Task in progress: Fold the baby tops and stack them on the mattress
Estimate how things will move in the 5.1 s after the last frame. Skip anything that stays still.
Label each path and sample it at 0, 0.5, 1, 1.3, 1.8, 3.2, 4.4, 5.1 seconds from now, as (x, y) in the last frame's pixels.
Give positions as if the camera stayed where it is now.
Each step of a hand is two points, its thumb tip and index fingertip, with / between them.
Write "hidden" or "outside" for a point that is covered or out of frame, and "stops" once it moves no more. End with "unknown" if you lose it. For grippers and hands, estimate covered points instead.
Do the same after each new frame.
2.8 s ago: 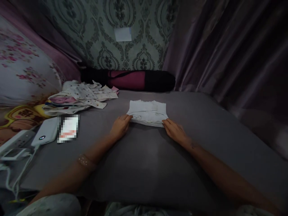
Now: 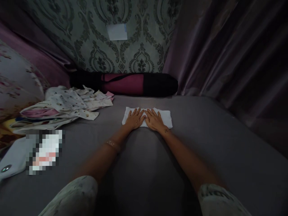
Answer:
right hand: (146, 118)/(145, 111) (149, 117)/(148, 110) (150, 117)/(149, 111) (158, 116)/(160, 111) (159, 115)/(162, 111) (144, 114)/(145, 109) (135, 114)/(137, 109) (128, 114)/(131, 109)

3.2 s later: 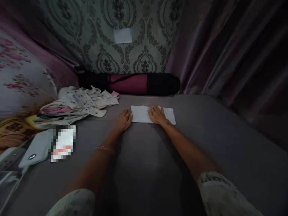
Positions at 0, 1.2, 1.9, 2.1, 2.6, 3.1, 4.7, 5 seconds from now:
left hand: (131, 116)/(131, 112) (130, 116)/(130, 111) (128, 113)/(129, 110) (126, 111)/(127, 109) (127, 111)/(129, 109) (134, 117)/(135, 111) (133, 118)/(134, 113) (136, 114)/(136, 112)
right hand: (149, 111)/(149, 107) (140, 111)/(142, 107) (133, 111)/(136, 107) (128, 111)/(130, 106) (128, 112)/(129, 106) (136, 113)/(136, 109) (154, 113)/(154, 108) (160, 110)/(161, 106)

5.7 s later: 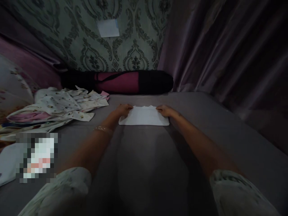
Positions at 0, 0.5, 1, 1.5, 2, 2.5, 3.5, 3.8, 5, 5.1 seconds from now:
white baby top with bear print: (144, 116) (144, 116) (144, 114) (144, 130) (144, 148) (144, 144) stops
right hand: (158, 111)/(155, 110) (159, 112)/(158, 110) (161, 108)/(159, 104) (170, 122)/(163, 119) (176, 147)/(162, 142) (153, 129)/(157, 120) (147, 130)/(149, 122) (146, 129)/(148, 122) (128, 132)/(133, 124) (129, 133)/(133, 124)

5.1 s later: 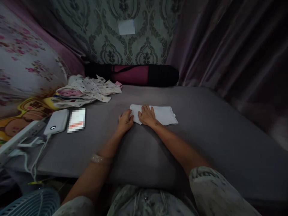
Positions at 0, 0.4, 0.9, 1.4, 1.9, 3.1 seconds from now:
left hand: (132, 116)/(133, 110) (128, 115)/(130, 110) (125, 115)/(128, 109) (123, 113)/(124, 108) (124, 112)/(127, 106) (145, 111)/(145, 106)
right hand: (139, 112)/(142, 107) (136, 111)/(138, 105) (133, 111)/(136, 106) (126, 111)/(129, 106) (135, 107)/(136, 103) (153, 111)/(153, 106)

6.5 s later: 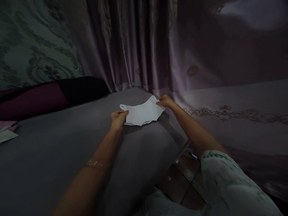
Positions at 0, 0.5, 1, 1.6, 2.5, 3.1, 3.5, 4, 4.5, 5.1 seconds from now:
white baby top with bear print: hidden (157, 109) (155, 110) (156, 111) (158, 109) (156, 109) (154, 109) (116, 117) stops

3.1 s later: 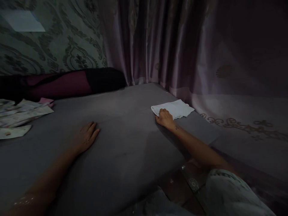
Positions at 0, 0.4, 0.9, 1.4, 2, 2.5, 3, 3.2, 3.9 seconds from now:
white baby top with bear print: (173, 110) (172, 110) (133, 112) stops
cream patterned baby top: (10, 119) (10, 119) (10, 119) (10, 119) outside outside (24, 101) (53, 109) (90, 113)
left hand: (98, 130)/(96, 124) (98, 130)/(96, 124) (100, 128)/(98, 123) (94, 126)/(97, 123) outside outside (4, 77)/(13, 87) (51, 85)/(52, 94) (84, 98)/(86, 98)
right hand: (157, 116)/(160, 113) (160, 118)/(157, 115) (154, 112)/(154, 107) (127, 116)/(128, 112) (102, 129)/(104, 121) (101, 129)/(103, 122) (100, 129)/(101, 122) (100, 125)/(101, 118) (108, 105)/(102, 109)

